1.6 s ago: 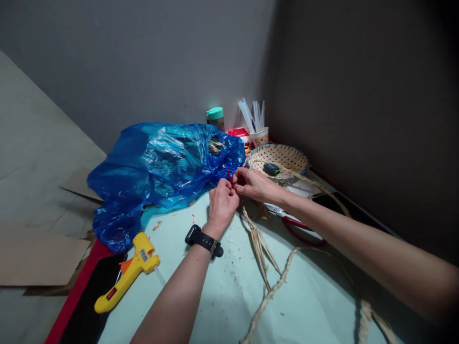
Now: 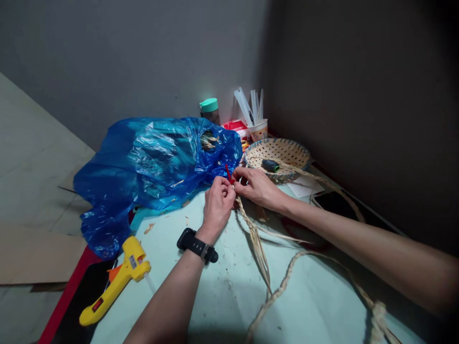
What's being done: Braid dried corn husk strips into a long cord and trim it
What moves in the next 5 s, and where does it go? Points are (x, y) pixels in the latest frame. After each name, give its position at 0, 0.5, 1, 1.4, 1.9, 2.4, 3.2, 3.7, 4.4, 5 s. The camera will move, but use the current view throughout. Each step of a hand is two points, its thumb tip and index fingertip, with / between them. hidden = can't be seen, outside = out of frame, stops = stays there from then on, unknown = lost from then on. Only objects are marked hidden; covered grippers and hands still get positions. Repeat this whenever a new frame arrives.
red twist tie: (230, 177) (233, 178) (229, 182) (237, 186) (236, 184) (238, 187) (234, 180) (237, 181) (237, 166) (240, 168)
short corn husk braid with loose ends: (253, 232) (254, 232) (252, 239) (260, 234) (263, 238) (269, 262) (257, 263) stops
left hand: (232, 188)/(232, 188) (229, 187)/(236, 183) (230, 191)/(231, 191) (236, 188)/(237, 189) (233, 193)/(237, 192) (237, 191)/(239, 188) (233, 186)/(239, 190) (232, 189)/(237, 187) (234, 174)/(236, 179) (235, 184)/(235, 181)
right hand: (237, 184)/(234, 185) (239, 186)/(238, 188) (240, 188)/(235, 188) (240, 195)/(244, 200) (240, 198)/(245, 203) (238, 217)/(243, 223) (239, 184)/(235, 185) (241, 187)/(242, 189) (239, 175)/(241, 178) (238, 178)/(244, 183)

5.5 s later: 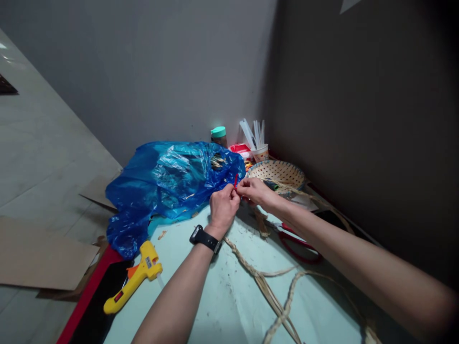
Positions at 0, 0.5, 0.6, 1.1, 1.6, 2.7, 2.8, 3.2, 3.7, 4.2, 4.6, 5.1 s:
red twist tie: (236, 183) (236, 181) (235, 181) (232, 184) (237, 186) (238, 192) (238, 192) (238, 195) (238, 194) (238, 193) (240, 189) (243, 189)
left hand: (233, 192)/(236, 197) (232, 192)/(237, 192) (233, 192)/(237, 195) (231, 189)/(235, 194) (234, 194)/(237, 196) (237, 192)/(239, 191) (236, 192)/(238, 193) (237, 192)/(237, 193) (238, 193)/(237, 194) (241, 194)/(241, 194) (240, 195)/(241, 190) (240, 193)/(244, 188)
right hand: (237, 191)/(239, 193) (237, 193)/(241, 195) (237, 192)/(241, 195) (237, 189)/(236, 191) (241, 185)/(233, 184) (239, 190)/(240, 197) (239, 190)/(238, 197) (241, 191)/(240, 181) (240, 192)/(239, 196) (243, 195)/(243, 197) (245, 193)/(244, 196) (246, 196)/(247, 197)

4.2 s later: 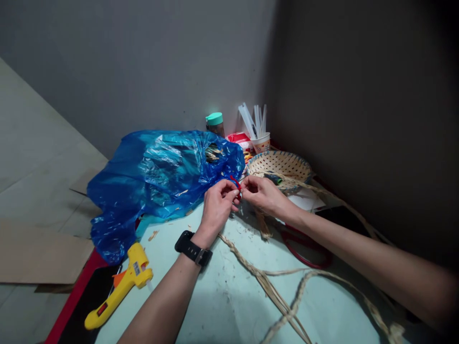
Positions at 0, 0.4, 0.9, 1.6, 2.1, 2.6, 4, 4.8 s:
left hand: (240, 190)/(240, 191) (239, 191)/(241, 186) (239, 189)/(244, 184) (242, 192)/(242, 192) (238, 193)/(243, 188) (235, 195)/(241, 191) (233, 184)/(232, 183) (229, 180)/(230, 179)
right hand: (242, 192)/(242, 193) (245, 190)/(244, 193) (246, 192)/(247, 194) (245, 193)/(243, 190) (243, 193)/(243, 186) (240, 194)/(241, 187) (242, 185)/(235, 177) (232, 178)/(228, 178)

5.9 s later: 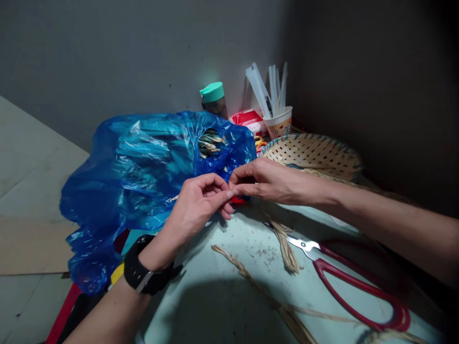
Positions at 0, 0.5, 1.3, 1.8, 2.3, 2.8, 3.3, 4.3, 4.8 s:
red twist tie: (237, 200) (236, 202) (239, 209) (238, 209) (231, 208) (244, 214) (244, 214) (241, 203) (239, 205)
left hand: (238, 191)/(232, 194) (234, 194)/(233, 192) (232, 204)/(238, 207) (228, 207)/(234, 207) (225, 209)/(238, 210) (224, 152)/(233, 141) (238, 200)/(235, 199) (238, 198)/(240, 196) (241, 204)/(238, 198)
right hand: (235, 191)/(238, 198) (237, 189)/(231, 187) (240, 198)/(237, 192) (246, 203)/(237, 200) (239, 206)/(229, 200) (217, 105)/(225, 100) (266, 148)/(260, 150) (253, 204)/(250, 213) (250, 210)/(253, 221)

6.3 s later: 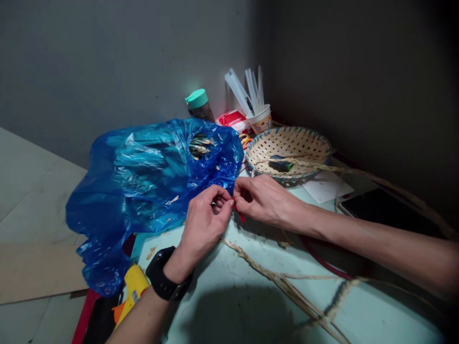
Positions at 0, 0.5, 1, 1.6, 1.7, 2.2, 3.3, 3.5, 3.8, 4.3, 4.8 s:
red twist tie: (239, 211) (239, 209) (236, 202) (232, 194) (233, 196) (235, 195) (236, 198) (239, 198) (240, 195) (234, 193) (236, 193)
left hand: (231, 202)/(233, 203) (233, 199)/(235, 201) (229, 196)/(231, 197) (227, 195)/(231, 198) (226, 196)/(230, 198) (228, 191)/(229, 185) (234, 192)/(230, 185) (239, 190)/(231, 180) (239, 190)/(234, 183) (236, 187)/(229, 177) (237, 190)/(231, 184)
right hand: (241, 201)/(242, 205) (238, 198)/(240, 201) (235, 190)/(238, 195) (236, 190)/(238, 194) (235, 190)/(237, 194) (236, 193)/(238, 196) (238, 195)/(238, 200) (241, 197)/(243, 200) (241, 191)/(247, 197) (237, 189)/(241, 187) (249, 187)/(257, 193)

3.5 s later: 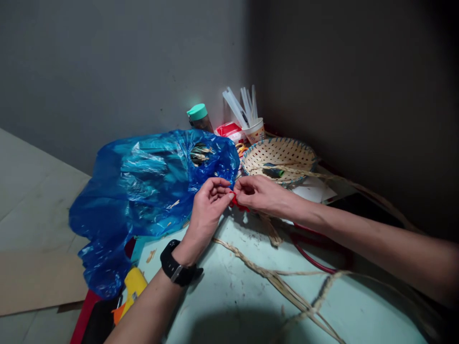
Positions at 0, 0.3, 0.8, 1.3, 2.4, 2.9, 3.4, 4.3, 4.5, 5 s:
left hand: (235, 194)/(229, 185) (236, 193)/(231, 187) (233, 191)/(227, 182) (234, 193)/(228, 188) (242, 201)/(238, 195) (244, 212)/(244, 215) (235, 198)/(232, 193) (231, 200)/(233, 205) (233, 203)/(235, 208) (228, 198)/(229, 200)
right hand: (237, 200)/(239, 203) (237, 195)/(242, 200) (234, 192)/(237, 191) (244, 191)/(251, 196) (246, 197)/(250, 200) (241, 196)/(243, 202) (243, 201)/(239, 204) (243, 198)/(237, 202) (243, 201)/(242, 204) (236, 199)/(236, 204)

